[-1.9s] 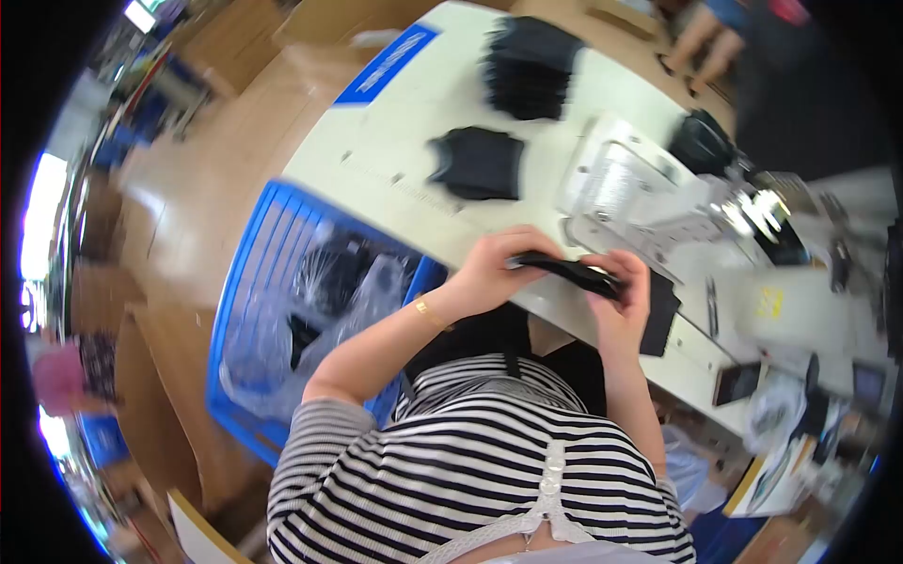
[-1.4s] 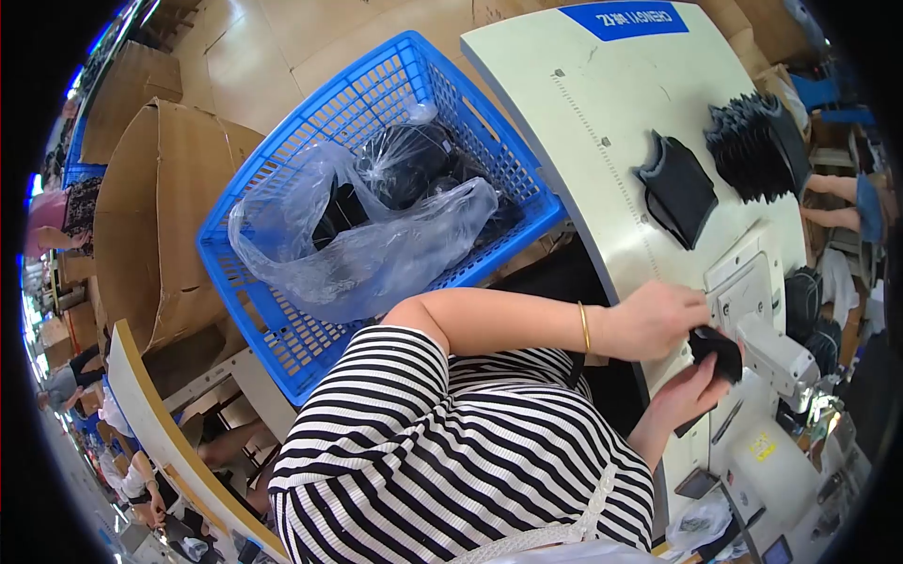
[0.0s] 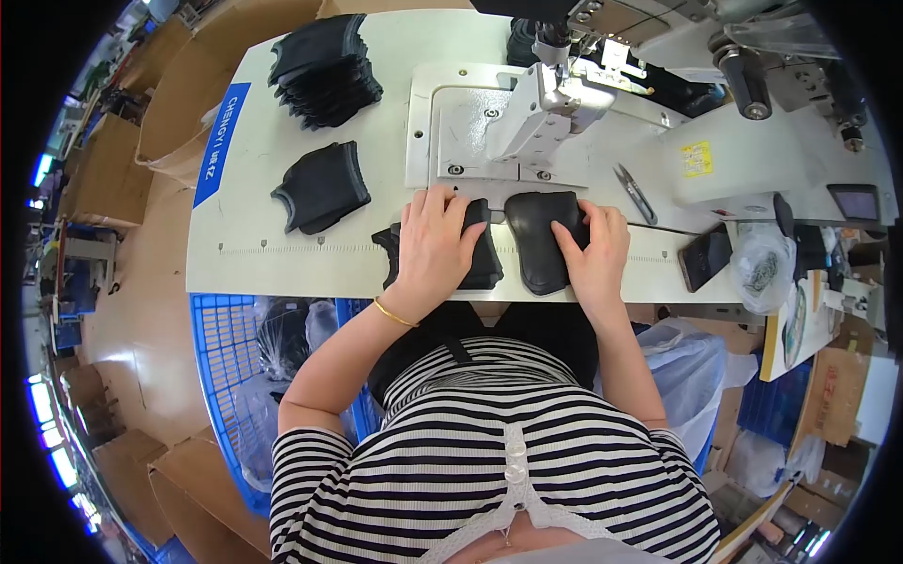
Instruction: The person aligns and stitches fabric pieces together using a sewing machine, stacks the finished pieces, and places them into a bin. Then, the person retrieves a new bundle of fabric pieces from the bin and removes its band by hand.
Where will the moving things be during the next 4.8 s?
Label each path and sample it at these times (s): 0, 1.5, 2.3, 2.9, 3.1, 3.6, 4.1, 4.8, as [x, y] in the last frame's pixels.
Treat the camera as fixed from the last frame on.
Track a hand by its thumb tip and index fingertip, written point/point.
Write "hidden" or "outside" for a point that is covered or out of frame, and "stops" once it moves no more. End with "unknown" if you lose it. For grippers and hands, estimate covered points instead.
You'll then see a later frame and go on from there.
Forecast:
stack of black fabric pieces: [454, 251] hidden hidden [509, 242] stops
black fabric piece with backing: hidden [553, 234] [555, 232] [538, 212] [537, 211] [526, 162] [530, 134] [523, 138]
left hand: [474, 228]/[467, 204] [548, 210]/[542, 198] [555, 204]/[552, 190] [525, 157]/[522, 140] [527, 155]/[524, 140] [538, 110]/[538, 101] [543, 74]/[542, 67] [541, 72]/[540, 62]
right hand: [559, 230]/[583, 206] [571, 218]/[569, 202] [573, 212]/[573, 203] [581, 226]/[579, 213] [583, 224]/[578, 214] [577, 188]/[561, 186] [589, 150]/[568, 148] [587, 152]/[562, 153]

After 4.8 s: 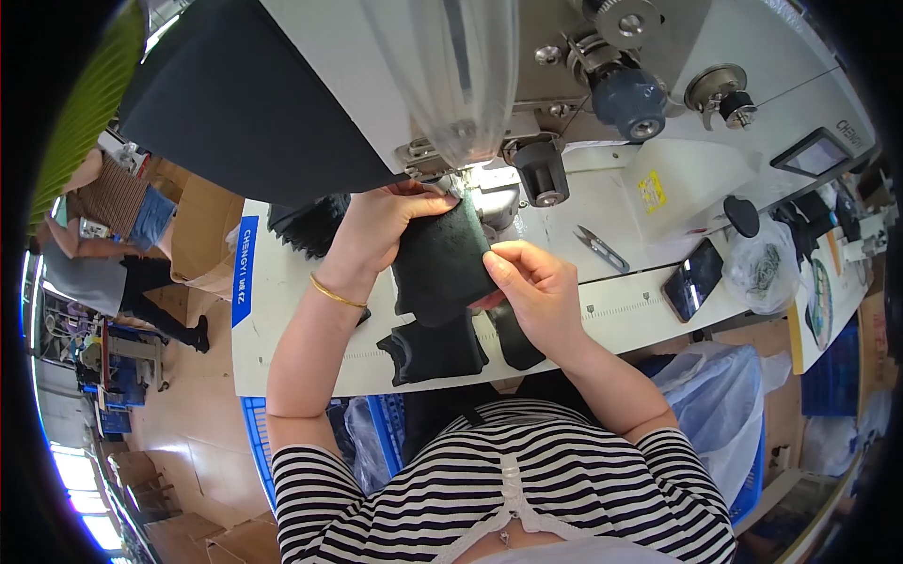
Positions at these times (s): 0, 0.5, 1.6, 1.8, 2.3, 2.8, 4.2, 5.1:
black fabric piece with backing: [442, 261] [440, 259] [434, 242] [430, 230] [458, 225] [451, 212] [446, 204] [449, 196]
left hand: [445, 196]/[444, 186] [445, 196]/[446, 183] [435, 193]/[437, 180] [425, 179]/[424, 146] [459, 249]/[445, 211] [459, 254]/[467, 241] [437, 228]/[454, 218] [443, 210]/[448, 198]
right hand: [492, 257]/[477, 261] [487, 264]/[475, 266] [481, 253]/[470, 254] [477, 242]/[466, 250] [478, 242]/[468, 233] [486, 247]/[478, 254] [480, 235]/[468, 245] [476, 261]/[465, 271]

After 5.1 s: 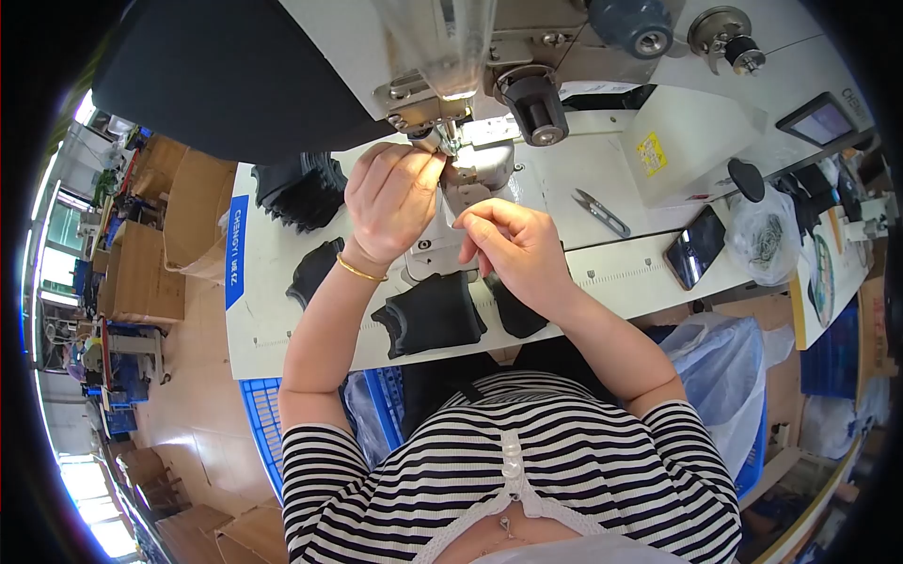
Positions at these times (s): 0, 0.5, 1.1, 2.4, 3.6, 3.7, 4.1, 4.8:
black fabric piece with backing: [439, 154] [424, 177] [323, 279] [354, 275] stops
black fabric piece with backing: hidden hidden hidden [486, 304] [468, 276] [460, 270] [457, 262] [438, 222]
left hand: [433, 169]/[439, 156] [422, 180]/[413, 145] [324, 300]/[320, 265] [469, 279]/[463, 277] [453, 236]/[451, 225] [439, 225]/[438, 215] [442, 215]/[440, 201] [435, 160]/[436, 149]
right hand: [470, 221]/[459, 233] [530, 246]/[546, 233] [526, 269]/[541, 242] [509, 278]/[506, 265] [508, 271]/[507, 254] [511, 274]/[510, 260] [506, 267]/[501, 261] [494, 216]/[480, 222]

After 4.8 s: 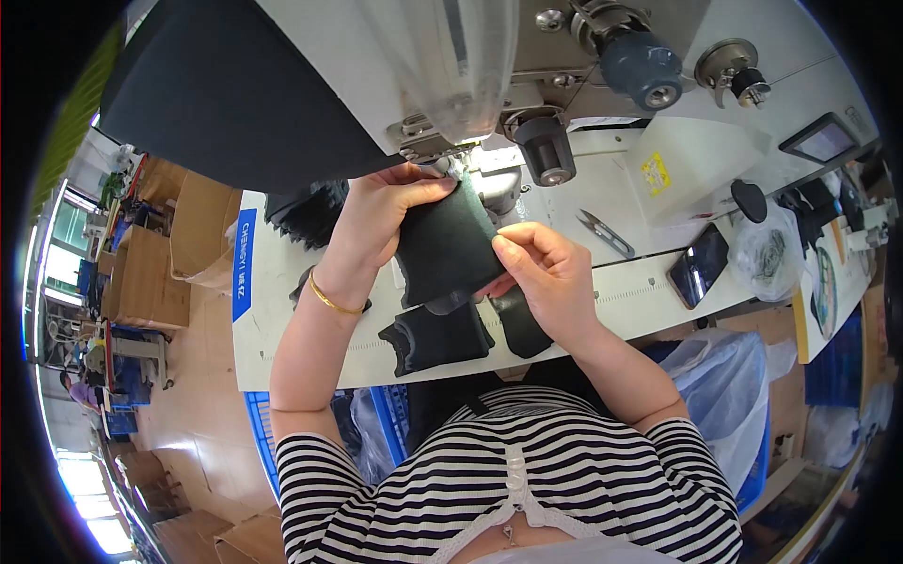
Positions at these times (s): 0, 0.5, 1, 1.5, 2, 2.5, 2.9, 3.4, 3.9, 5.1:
black fabric piece with backing: [446, 247] [442, 240] [444, 237] [438, 238] [431, 222] [436, 208] [452, 213] [452, 194] [451, 194] [443, 175]
left hand: [443, 184]/[444, 174] [438, 176]/[437, 168] [438, 185]/[436, 172] [437, 185]/[435, 172] [424, 165]/[426, 150] [413, 157]/[398, 132] [447, 229]/[449, 200] [452, 242]/[469, 221] [443, 232]/[459, 215] [435, 198]/[443, 179]
right hand: [500, 243]/[487, 247] [496, 238]/[483, 240] [497, 256]/[480, 262] [494, 258]/[476, 262] [488, 235]/[468, 239] [477, 211]/[459, 216] [487, 226]/[472, 219] [488, 224]/[478, 234] stops

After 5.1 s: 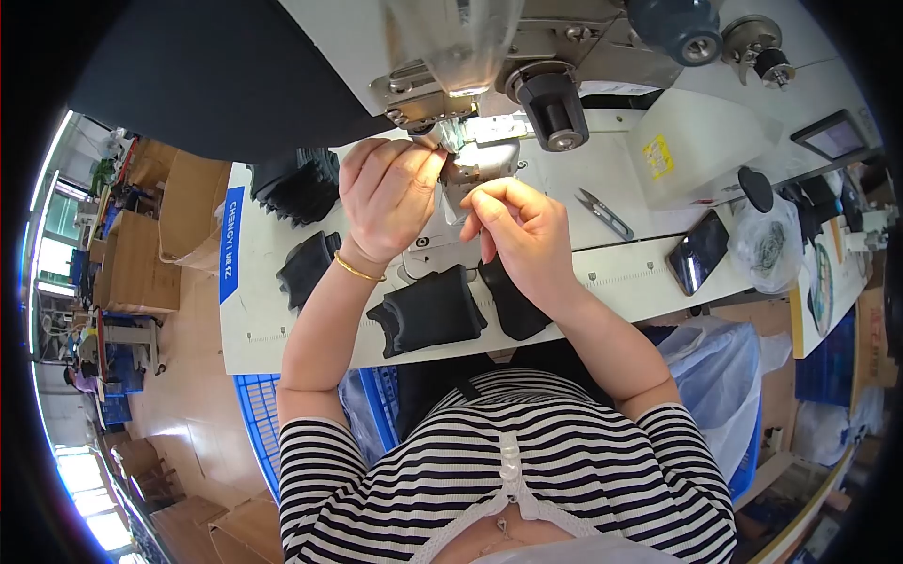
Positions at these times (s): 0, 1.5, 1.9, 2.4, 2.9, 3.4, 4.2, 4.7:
black fabric piece with backing: [436, 147] [415, 176] [308, 277] stops
black fabric piece with backing: hidden hidden hidden hidden [449, 306] [449, 318] [474, 300] [478, 302]
left hand: [427, 170]/[437, 149] [426, 174]/[406, 139] [295, 278]/[292, 241] [441, 288]/[428, 277] [436, 293]/[437, 282] [436, 286]/[431, 280] [458, 267]/[449, 262] [469, 269]/[467, 262]
right hand: [478, 199]/[467, 212] [547, 267]/[569, 237] [535, 269]/[549, 244] [550, 258]/[555, 240] [537, 269]/[542, 245] [537, 261]/[540, 251] [497, 287]/[500, 273] [496, 278]/[496, 267]

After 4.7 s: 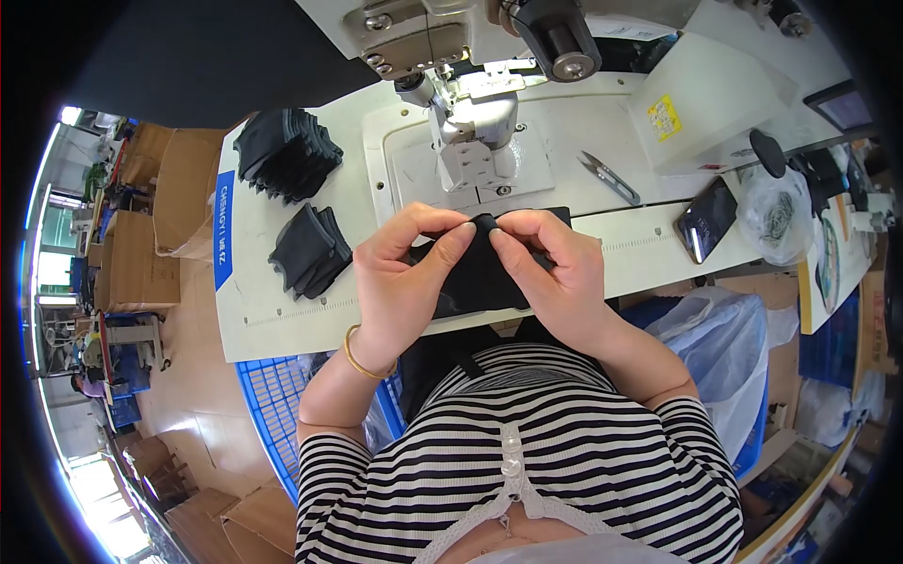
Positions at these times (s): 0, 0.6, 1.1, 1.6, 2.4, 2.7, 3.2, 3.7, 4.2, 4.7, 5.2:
black fabric piece with backing: [478, 269] [480, 273] [450, 248] [436, 198] [432, 182] [428, 175] [431, 173] [421, 167] [411, 143] [432, 140] [434, 121]
left hand: [467, 233]/[465, 226] [470, 235]/[467, 224] [420, 194]/[415, 184] [431, 136]/[433, 131] [426, 117]/[425, 103] [423, 108]/[419, 93] [430, 121]/[429, 104] [423, 112]/[424, 88] [397, 82]/[394, 56] [446, 165]/[433, 126] [443, 175]/[456, 146]
right hand: [498, 242]/[497, 231] [498, 244]/[497, 231] [505, 252]/[504, 239] [495, 204]/[482, 208] [493, 180]/[480, 189] [486, 183]/[476, 187] [487, 199]/[475, 205] [482, 184]/[470, 187] [465, 147]/[451, 153] [471, 166]/[461, 154] [480, 157]/[471, 167]

